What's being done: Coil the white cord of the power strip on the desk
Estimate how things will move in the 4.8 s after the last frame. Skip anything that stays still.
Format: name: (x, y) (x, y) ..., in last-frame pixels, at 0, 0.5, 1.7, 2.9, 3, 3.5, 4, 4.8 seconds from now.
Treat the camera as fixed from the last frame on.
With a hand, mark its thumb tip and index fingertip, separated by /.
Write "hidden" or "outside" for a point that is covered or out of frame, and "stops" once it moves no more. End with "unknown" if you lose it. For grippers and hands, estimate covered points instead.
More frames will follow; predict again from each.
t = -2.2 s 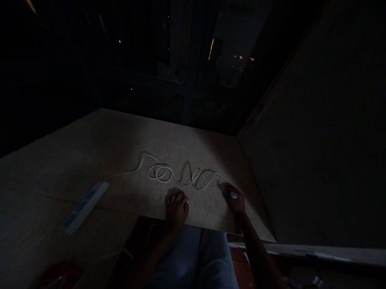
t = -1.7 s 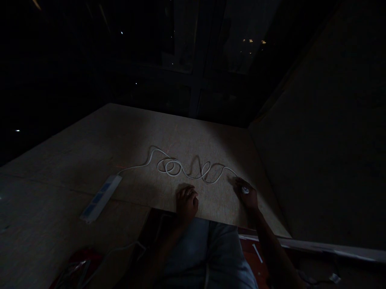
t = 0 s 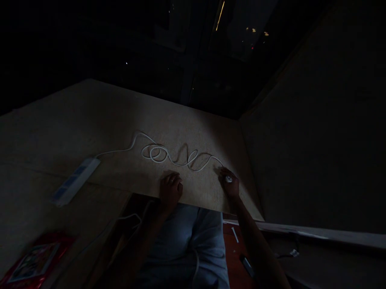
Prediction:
left hand: (179, 183)/(183, 182) (176, 182)/(180, 180) (176, 184)/(181, 182) (187, 179)/(191, 177) (187, 179)/(190, 178) (180, 185)/(187, 173) (194, 186)/(193, 171) (196, 172)/(196, 169)
right hand: (221, 176)/(219, 173) (220, 178)/(219, 172) (220, 187)/(218, 183) (222, 178)/(212, 167) (215, 173)/(205, 163) (201, 172)/(198, 172) unknown

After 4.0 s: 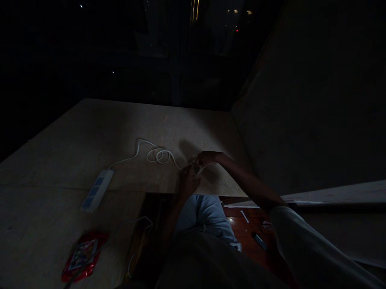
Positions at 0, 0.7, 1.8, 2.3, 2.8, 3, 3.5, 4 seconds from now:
left hand: (197, 177)/(194, 165) (197, 165)/(196, 163) (189, 157)/(189, 161) (175, 153)/(175, 156) unknown

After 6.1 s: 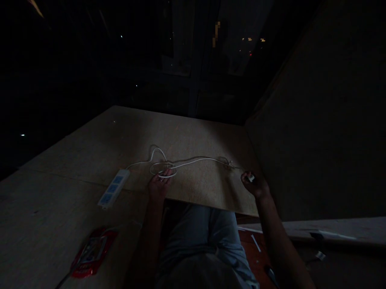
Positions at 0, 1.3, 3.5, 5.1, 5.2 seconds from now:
white power strip with cord: (166, 169) (185, 160) (203, 167) (195, 154) (194, 153)
left hand: (158, 175)/(161, 173) (181, 155)/(181, 163) (191, 157)/(188, 159) (145, 164)/(144, 168) (154, 167)/(151, 167)
right hand: (251, 171)/(255, 173) (254, 185)/(249, 186) (211, 167)/(209, 169) (245, 158)/(245, 160) (243, 157)/(243, 160)

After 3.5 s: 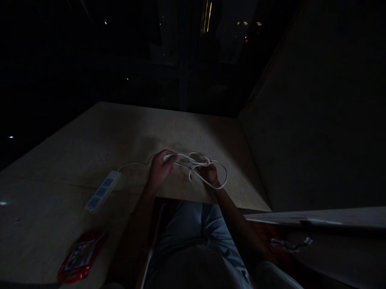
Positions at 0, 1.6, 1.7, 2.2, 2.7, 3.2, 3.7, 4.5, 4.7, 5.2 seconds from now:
white power strip with cord: (193, 165) (185, 151) (184, 150) (186, 157) (192, 158) (193, 158) (202, 157) (199, 155) (205, 154) (206, 144)
left hand: (178, 155)/(176, 157) (131, 165)/(131, 169) (140, 167)/(138, 168) (195, 174)/(195, 166) (197, 168)/(197, 167) (195, 159)/(193, 161) (202, 154)/(200, 156) (198, 166)/(199, 166) (187, 163)/(187, 162) (179, 155)/(180, 152)
right hand: (202, 163)/(200, 165) (237, 152)/(237, 154) (235, 151)/(235, 154) (207, 165)/(205, 163) (205, 177)/(202, 176) (212, 177)/(206, 178) (217, 156)/(212, 154) (220, 145)/(219, 149) (241, 134)/(237, 142) (265, 126)/(259, 134)

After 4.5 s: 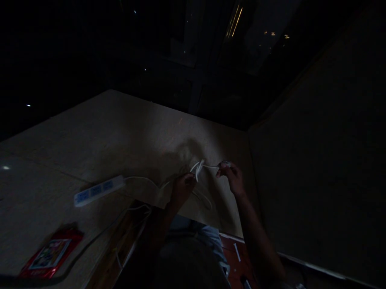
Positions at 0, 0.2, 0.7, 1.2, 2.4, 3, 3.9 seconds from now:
white power strip with cord: (198, 169) (204, 169) (208, 158) (218, 159) (219, 159) (205, 172) (197, 170)
left hand: (195, 180)/(195, 180) (184, 174)/(184, 172) (177, 163)/(179, 160) (177, 167)/(179, 160) (192, 192)/(192, 188) (201, 178)/(196, 183) (203, 175)/(198, 177)
right hand: (223, 164)/(221, 168) (248, 156)/(242, 163) (277, 152)/(268, 159) (277, 151)/(268, 154) (260, 155)/(257, 153) (212, 174)/(217, 172) (207, 184)/(213, 183)

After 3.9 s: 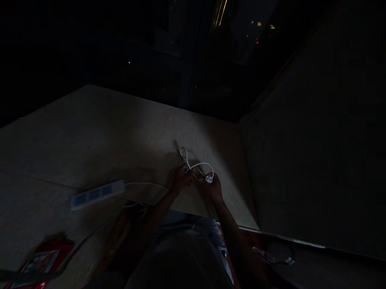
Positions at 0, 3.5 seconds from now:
white power strip with cord: (191, 165) (201, 153)
left hand: (197, 169)/(192, 172) (184, 140)/(187, 141)
right hand: (201, 178)/(207, 176) (245, 158)/(245, 158)

